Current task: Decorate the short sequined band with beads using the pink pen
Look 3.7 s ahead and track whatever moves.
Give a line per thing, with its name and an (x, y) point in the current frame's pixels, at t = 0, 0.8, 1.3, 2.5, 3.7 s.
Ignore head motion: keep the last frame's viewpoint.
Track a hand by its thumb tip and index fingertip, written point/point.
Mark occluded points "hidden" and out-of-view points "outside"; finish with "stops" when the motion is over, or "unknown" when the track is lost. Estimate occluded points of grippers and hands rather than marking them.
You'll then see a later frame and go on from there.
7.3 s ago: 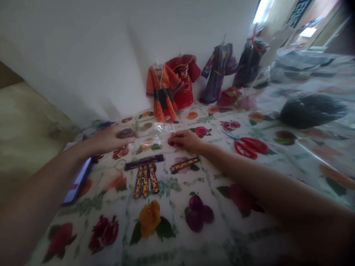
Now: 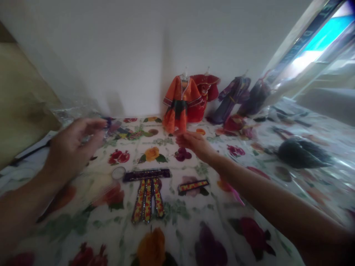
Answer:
left hand: (105, 132)/(104, 125) (139, 166)/(145, 164) (122, 160)/(130, 156) (125, 155)/(132, 153) (127, 156)/(133, 154)
right hand: (182, 134)/(179, 136) (174, 138)/(167, 139) (171, 188)/(162, 164) (153, 160)/(151, 143) (158, 166)/(153, 157)

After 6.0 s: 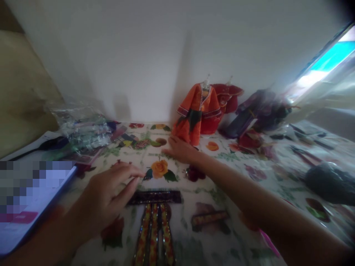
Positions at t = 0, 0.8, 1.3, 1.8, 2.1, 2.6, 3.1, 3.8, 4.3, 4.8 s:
left hand: (137, 181)/(144, 178) (137, 180)/(145, 179) (137, 181)/(145, 180) (137, 182)/(146, 181) (140, 182)/(147, 182) (141, 183)/(148, 183) (141, 185)/(149, 184) (144, 191)/(148, 185) (144, 191)/(149, 186) (144, 190)/(147, 183)
right hand: (162, 150)/(165, 142) (149, 143)/(148, 144) (166, 156)/(162, 147) (196, 168)/(187, 166) (173, 152)/(167, 146) (139, 141)/(137, 142) (173, 163)/(171, 158) (200, 171)/(192, 172) (203, 171)/(195, 166) (193, 180)/(187, 167)

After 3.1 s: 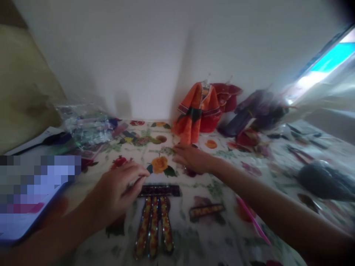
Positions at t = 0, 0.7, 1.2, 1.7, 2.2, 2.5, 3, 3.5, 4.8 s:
left hand: (143, 178)/(150, 177) (146, 184)/(150, 179) (146, 184)/(150, 179) (146, 183)/(148, 177) (146, 183)/(148, 176) (148, 185)/(150, 180) stops
right hand: (173, 159)/(171, 154) (198, 167)/(191, 168) (202, 167)/(194, 162) (192, 175)/(186, 163) (210, 169)/(198, 158) (200, 209)/(190, 186) (200, 191)/(189, 174) (181, 200)/(188, 167) (191, 218)/(189, 176)

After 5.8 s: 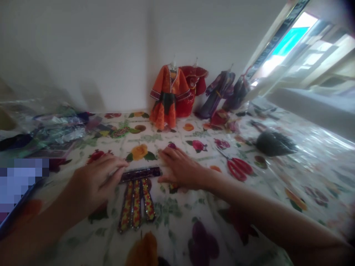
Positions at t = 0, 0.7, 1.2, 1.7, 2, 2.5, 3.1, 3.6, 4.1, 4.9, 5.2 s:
left hand: (124, 170)/(129, 166) (126, 172)/(130, 168) (127, 174)/(132, 170) (128, 174)/(133, 171) (128, 172)/(132, 169) (117, 170)/(117, 169) (117, 178)/(115, 177) (122, 174)/(113, 174) (123, 178)/(111, 180) (119, 179)/(107, 180) (122, 174)/(111, 176)
right hand: (158, 181)/(158, 153) (175, 140)/(169, 139) (166, 145)/(159, 146) (167, 144)/(162, 144) (178, 147)/(175, 146) (187, 165)/(182, 164) (161, 187)/(155, 176) (147, 211)/(144, 177) (163, 204)/(157, 174) (162, 205)/(152, 173) (163, 203)/(154, 173)

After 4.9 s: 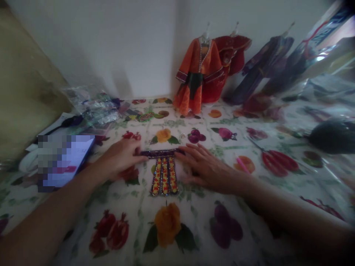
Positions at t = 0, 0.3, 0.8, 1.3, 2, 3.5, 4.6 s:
left hand: (145, 157)/(136, 156) (149, 153)/(139, 154) (151, 154)/(139, 156) (151, 154)/(139, 156) (153, 154)/(140, 155) (145, 150)/(146, 154) (151, 166)/(158, 161)
right hand: (184, 183)/(176, 154) (186, 182)/(177, 155) (191, 180)/(181, 155) (190, 179)/(181, 155) (185, 179)/(176, 155) (189, 220)/(177, 188) (182, 184)/(173, 160)

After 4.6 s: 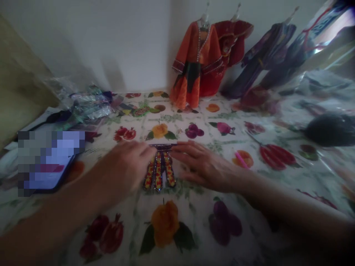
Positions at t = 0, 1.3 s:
left hand: (146, 162)/(155, 158) (167, 185)/(168, 186)
right hand: (180, 181)/(170, 156) (173, 173)/(164, 153)

